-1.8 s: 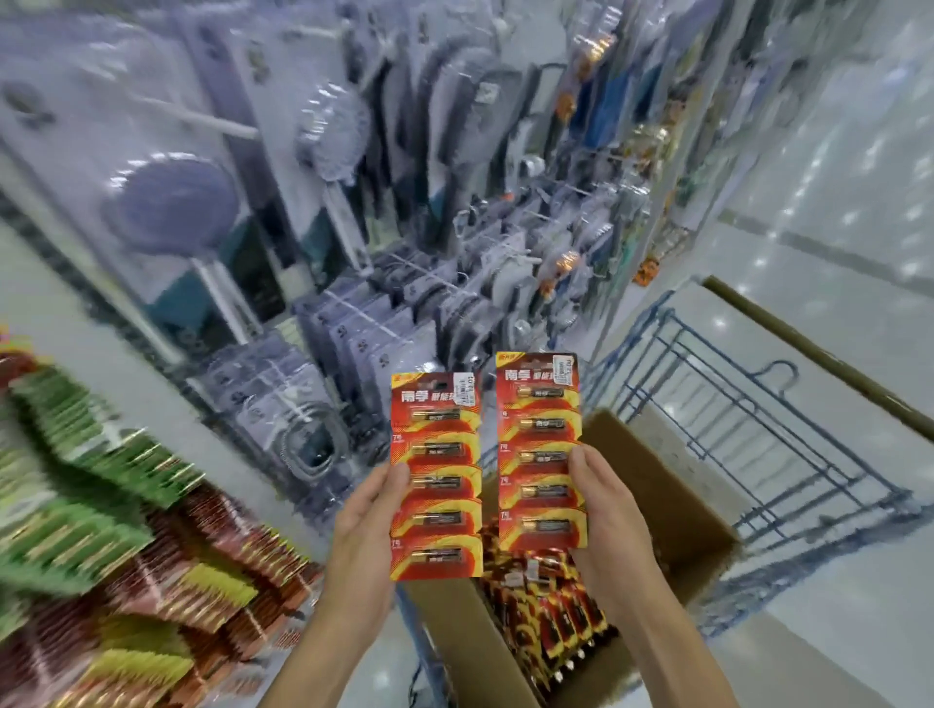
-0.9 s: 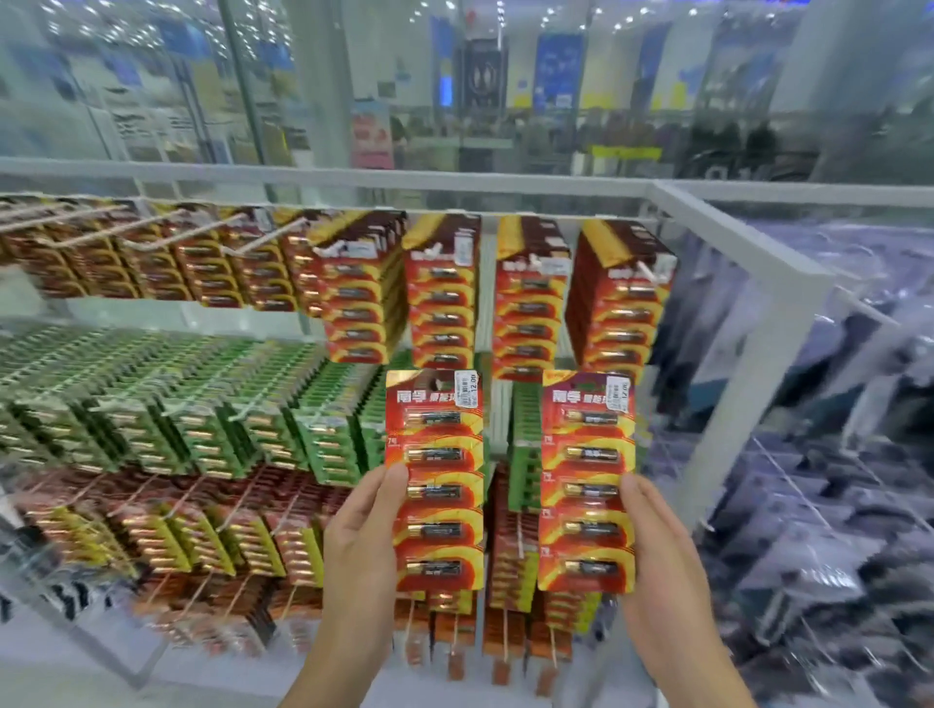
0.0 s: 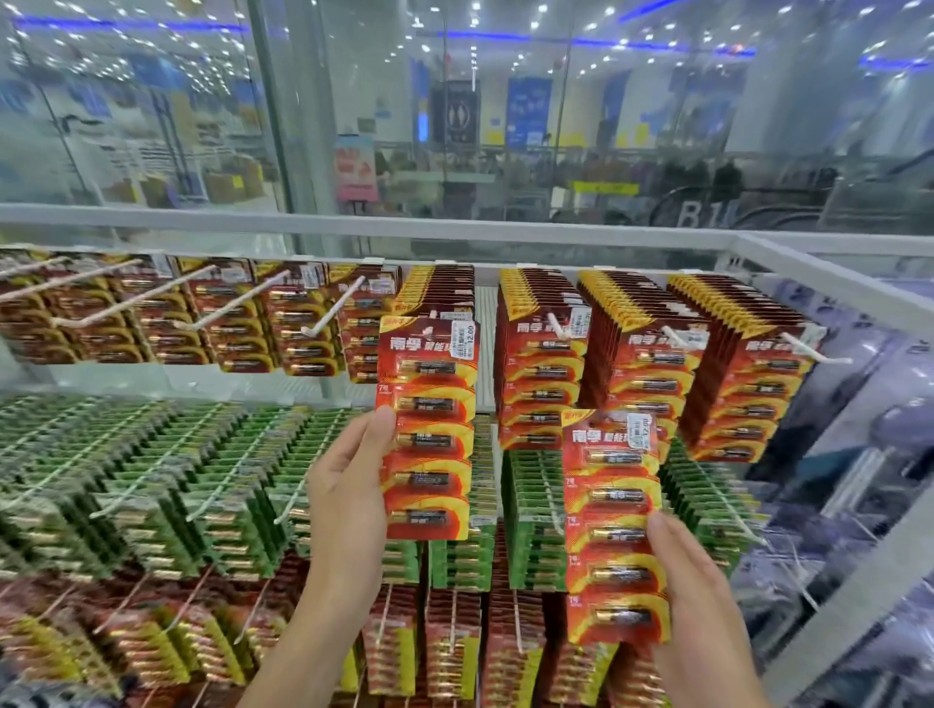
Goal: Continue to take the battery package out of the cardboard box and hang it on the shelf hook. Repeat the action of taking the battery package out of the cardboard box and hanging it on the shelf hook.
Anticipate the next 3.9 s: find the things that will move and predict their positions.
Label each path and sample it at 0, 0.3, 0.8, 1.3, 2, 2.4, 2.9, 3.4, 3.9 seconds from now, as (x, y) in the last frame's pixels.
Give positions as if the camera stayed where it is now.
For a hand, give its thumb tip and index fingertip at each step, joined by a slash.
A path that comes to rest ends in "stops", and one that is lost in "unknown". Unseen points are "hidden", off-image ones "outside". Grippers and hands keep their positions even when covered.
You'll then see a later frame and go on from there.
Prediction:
red and yellow battery pack: (426, 428) (428, 411) (439, 385) stops
red and yellow battery pack: (614, 527) (626, 523) (802, 464) (826, 459) (763, 411) (759, 404) stops
left hand: (386, 414)/(417, 411) (396, 398)/(425, 397) (409, 377)/(423, 381) (398, 395)/(403, 392) (385, 463)/(394, 456) (501, 575)/(513, 571) outside outside outside
right hand: (649, 515)/(627, 511) (661, 511)/(636, 506) (858, 465)/(805, 452) (871, 459)/(835, 450) (797, 438)/(770, 439) (798, 599)/(776, 592) outside outside outside

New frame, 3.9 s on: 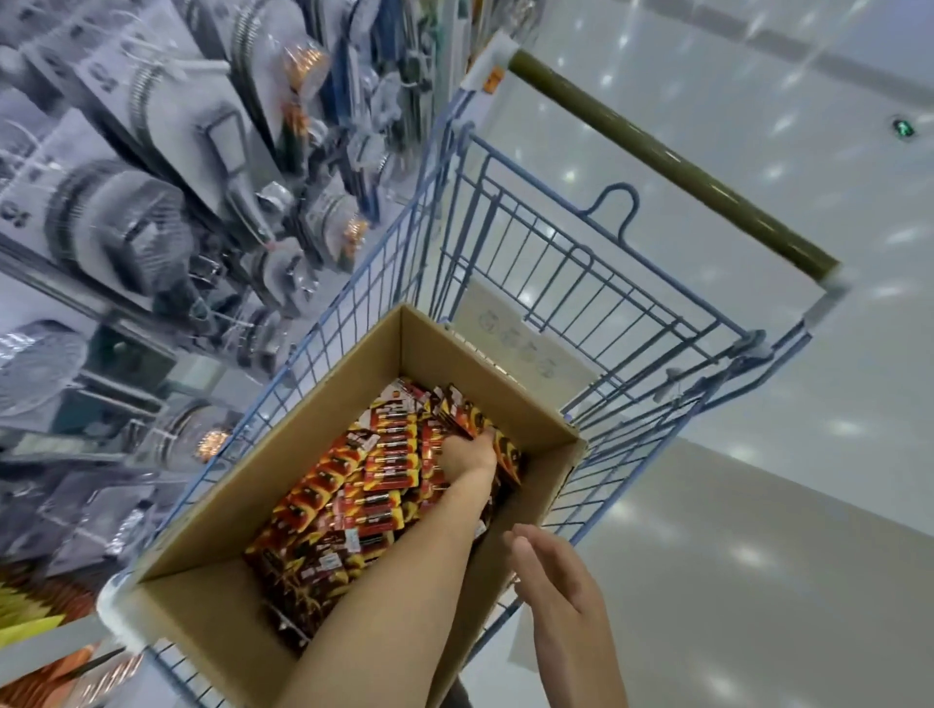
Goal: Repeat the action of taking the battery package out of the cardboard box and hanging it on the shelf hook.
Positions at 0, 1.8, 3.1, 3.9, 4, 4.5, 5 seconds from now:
red and yellow battery pack: (479, 432) (286, 617) outside hidden hidden hidden hidden
red and yellow battery pack: hidden (453, 439) outside hidden hidden hidden hidden
left hand: (490, 429)/(481, 444) (279, 583)/(272, 578) unknown
right hand: (515, 532)/(508, 530) (454, 454)/(464, 455) unknown

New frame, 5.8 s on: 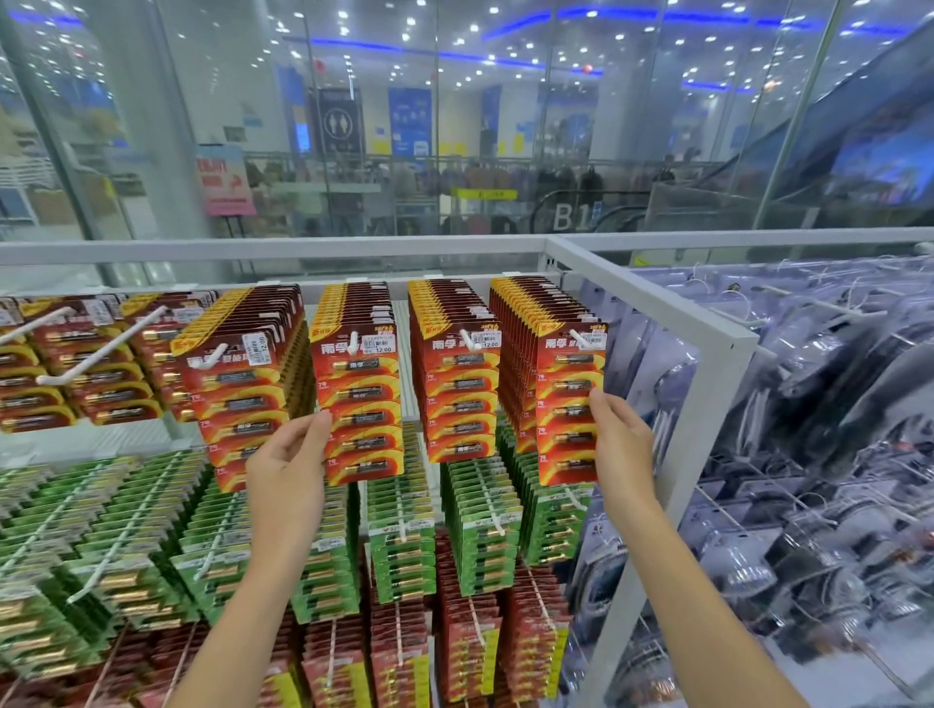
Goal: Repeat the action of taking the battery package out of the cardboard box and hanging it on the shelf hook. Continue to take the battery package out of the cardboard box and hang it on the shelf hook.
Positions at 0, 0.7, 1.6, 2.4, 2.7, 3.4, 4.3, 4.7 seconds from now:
left hand: (325, 408)/(336, 407) (412, 605)/(427, 605) outside outside outside outside outside outside
right hand: (597, 390)/(576, 396) (618, 604)/(608, 594) outside outside outside outside outside outside

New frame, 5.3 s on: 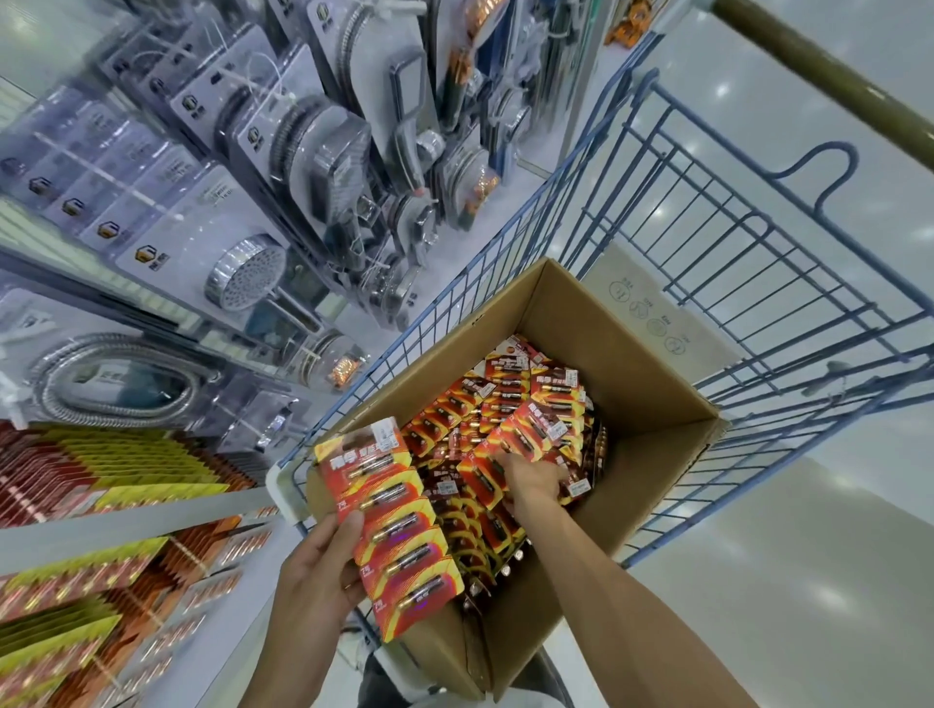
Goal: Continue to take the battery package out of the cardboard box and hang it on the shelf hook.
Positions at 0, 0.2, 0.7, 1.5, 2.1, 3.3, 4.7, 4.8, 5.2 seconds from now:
red and yellow battery pack: (390, 527) (381, 529) (118, 670) hidden hidden hidden hidden hidden hidden
red and yellow battery pack: (512, 451) (511, 453) (368, 516) hidden hidden hidden hidden hidden hidden
left hand: (361, 512)/(367, 503) (346, 514)/(359, 503) (13, 677)/(97, 638) unknown
right hand: (491, 451)/(549, 471) (496, 459)/(526, 455) (368, 546)/(357, 488) unknown

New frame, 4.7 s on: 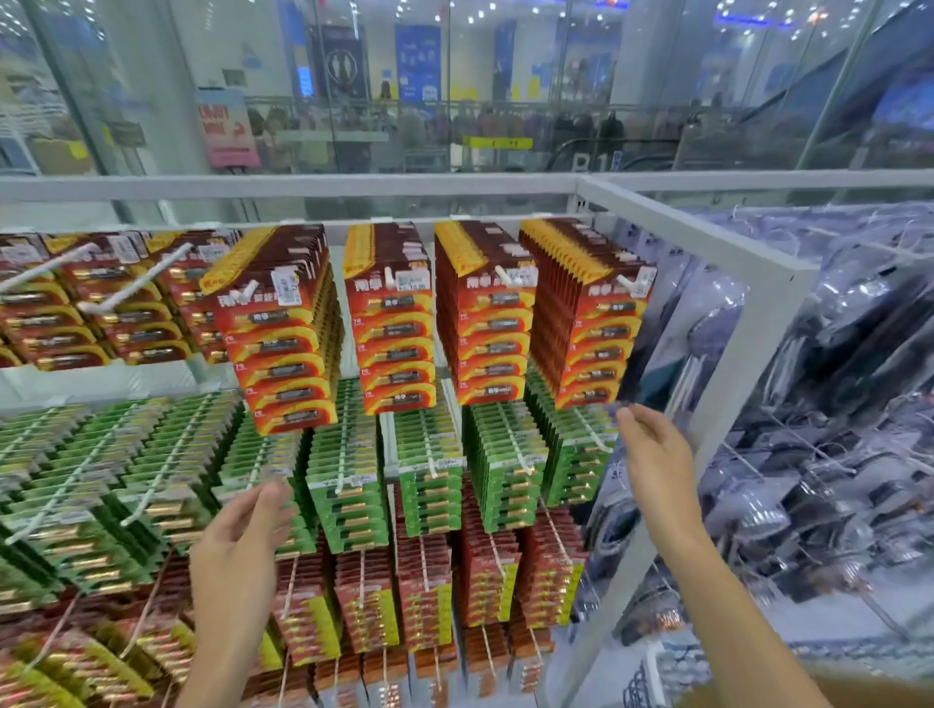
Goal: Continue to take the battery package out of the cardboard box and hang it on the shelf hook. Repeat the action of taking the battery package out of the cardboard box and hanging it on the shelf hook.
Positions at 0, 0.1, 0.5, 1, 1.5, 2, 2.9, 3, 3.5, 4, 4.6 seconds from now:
red and yellow battery pack: hidden hidden hidden outside outside outside outside outside outside outside (638, 626)
red and yellow battery pack: hidden hidden hidden outside outside outside outside outside outside outside (767, 617)
left hand: (276, 480)/(288, 480) (314, 508)/(326, 506) (533, 645)/(550, 650) outside outside outside outside outside outside (860, 701)/(838, 687) (599, 616)/(590, 597)
right hand: (624, 407)/(622, 402) (623, 446)/(619, 440) (737, 676)/(730, 676) outside outside outside outside outside outside outside (806, 607)/(760, 576)

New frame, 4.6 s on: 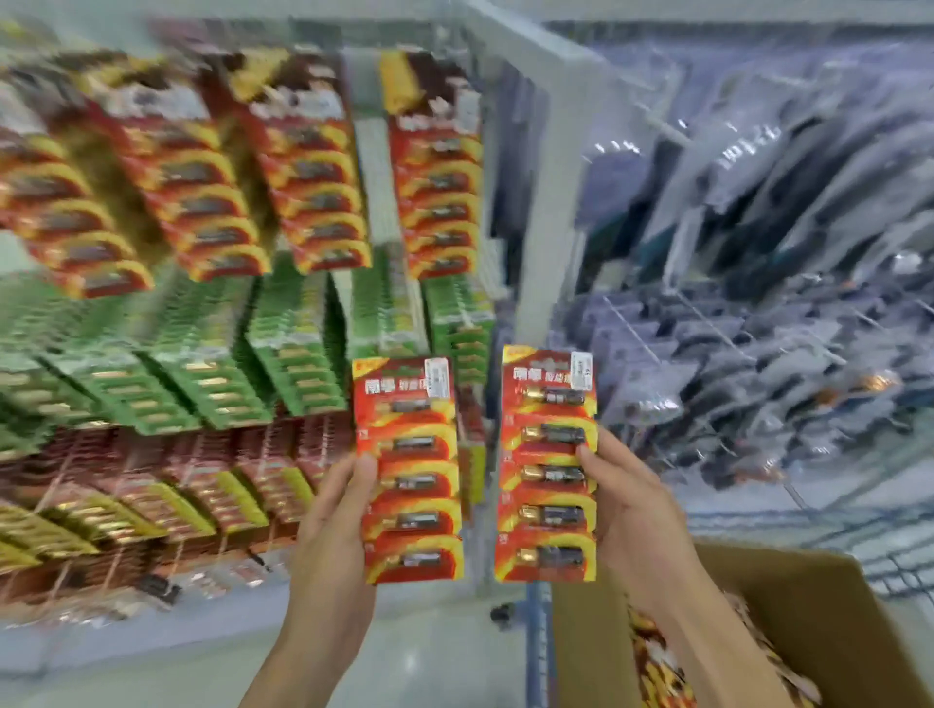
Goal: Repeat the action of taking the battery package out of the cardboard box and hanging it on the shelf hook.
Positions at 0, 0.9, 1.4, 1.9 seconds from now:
red and yellow battery pack: (409, 469) (34, 347) (105, 210) (142, 222)
red and yellow battery pack: (547, 464) (271, 398) (305, 398) (335, 398)
left hand: (373, 461)/(388, 449) (8, 309)/(65, 304) (60, 189)/(95, 179) (89, 195)/(128, 191)
right hand: (575, 452)/(544, 427) (271, 366)/(282, 349) unknown

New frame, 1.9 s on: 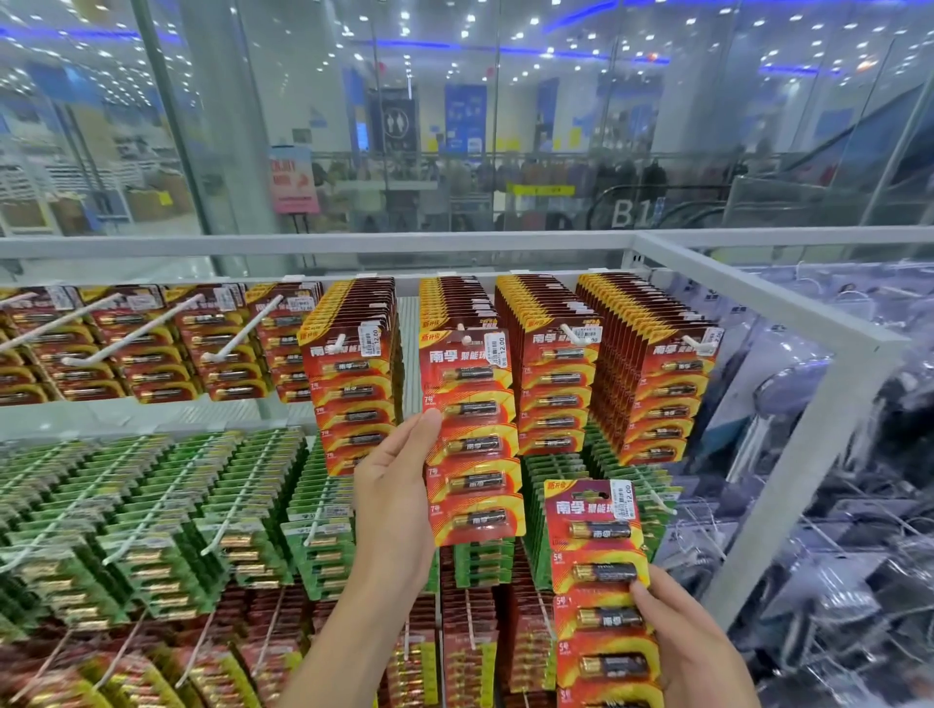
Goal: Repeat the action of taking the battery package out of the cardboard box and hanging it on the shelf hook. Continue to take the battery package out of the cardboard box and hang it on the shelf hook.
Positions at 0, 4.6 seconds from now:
red and yellow battery pack: (473, 436) (460, 395)
left hand: (436, 415)/(453, 406) outside
right hand: (641, 590)/(611, 560) outside

